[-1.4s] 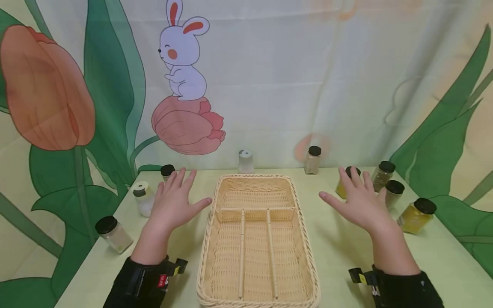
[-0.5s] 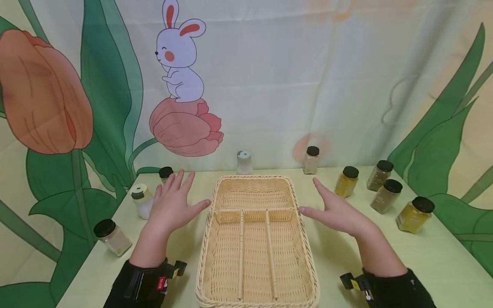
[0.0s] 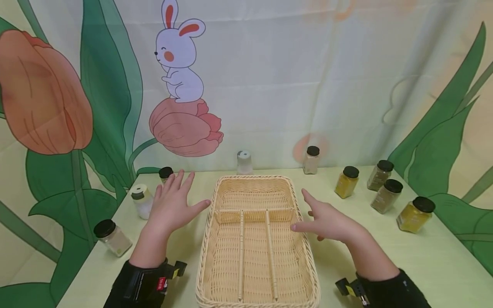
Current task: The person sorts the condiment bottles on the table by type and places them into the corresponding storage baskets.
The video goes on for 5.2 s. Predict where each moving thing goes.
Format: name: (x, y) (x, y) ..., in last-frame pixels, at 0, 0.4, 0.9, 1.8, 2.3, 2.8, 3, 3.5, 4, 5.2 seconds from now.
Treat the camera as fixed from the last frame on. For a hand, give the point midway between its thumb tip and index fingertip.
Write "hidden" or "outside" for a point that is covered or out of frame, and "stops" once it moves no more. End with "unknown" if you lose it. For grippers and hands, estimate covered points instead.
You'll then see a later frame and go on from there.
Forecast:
wicker basket with dividers: (256, 238) (256, 238) (256, 238) (260, 238) (268, 241) (276, 242) (278, 242) (284, 242) stops
right hand: (294, 203) (289, 210) (288, 210) (293, 210) (300, 213) (308, 214) (311, 214) (316, 215) stops

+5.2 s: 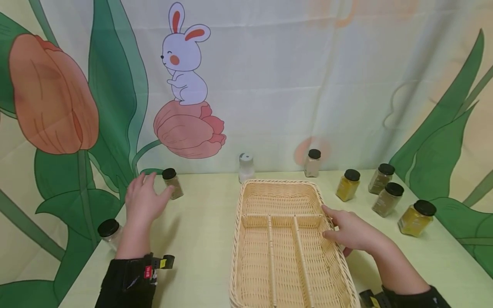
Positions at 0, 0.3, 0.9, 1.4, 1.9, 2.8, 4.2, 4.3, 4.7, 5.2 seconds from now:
shaker with cream lid: hidden hidden hidden (152, 201) (153, 201) (153, 198) (170, 187) (171, 187) (182, 184) (204, 180)
left hand: (165, 178) (163, 181) (156, 185) (149, 186) (150, 186) (151, 181) (168, 171) (171, 170) (182, 169) (205, 165)

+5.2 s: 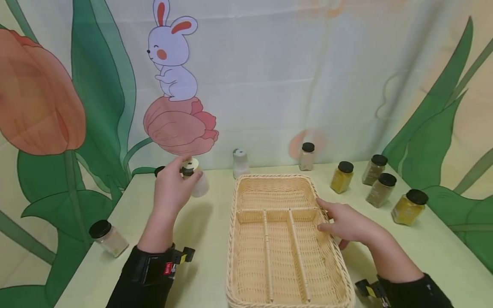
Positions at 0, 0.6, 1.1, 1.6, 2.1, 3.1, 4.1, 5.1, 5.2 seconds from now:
shaker with cream lid: (196, 178) (219, 173) (234, 176) (248, 177) (260, 176) (278, 184) (279, 194) stops
left hand: (198, 163) (222, 158) (238, 161) (254, 161) (266, 161) (282, 168) (283, 179) (282, 183) (283, 183)

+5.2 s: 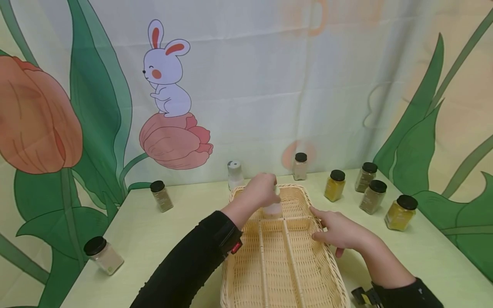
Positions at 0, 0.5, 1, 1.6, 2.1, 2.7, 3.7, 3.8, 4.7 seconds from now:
shaker with gray-blue lid: (235, 175) (235, 175) (235, 175) (235, 175) (235, 175) (239, 175) hidden hidden (228, 185)
left hand: (276, 191) (275, 179) (262, 161) (245, 159) (239, 165) (244, 170) (235, 171) (233, 171) (229, 174)

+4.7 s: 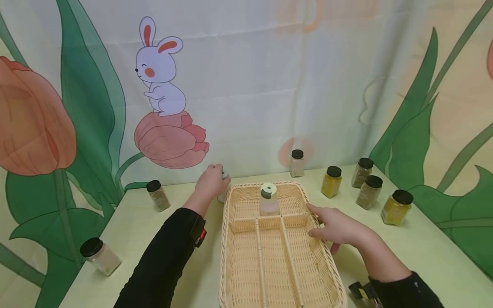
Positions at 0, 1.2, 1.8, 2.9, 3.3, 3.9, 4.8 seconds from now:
shaker with gray-blue lid: (224, 184) (223, 185) (221, 185) (218, 175) (214, 172) (213, 172) (222, 173)
left hand: (225, 172) (224, 174) (223, 174) (218, 161) (215, 158) (214, 157) (224, 159)

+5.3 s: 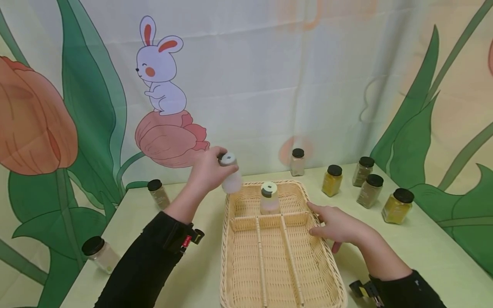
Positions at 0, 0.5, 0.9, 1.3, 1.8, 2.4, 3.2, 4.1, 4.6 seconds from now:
shaker with gray-blue lid: (231, 174) (240, 177) (243, 178) (246, 180) (246, 186) (252, 202) stops
left hand: (233, 159) (242, 163) (245, 164) (247, 167) (249, 173) (246, 173) (250, 190) (249, 191) (244, 188)

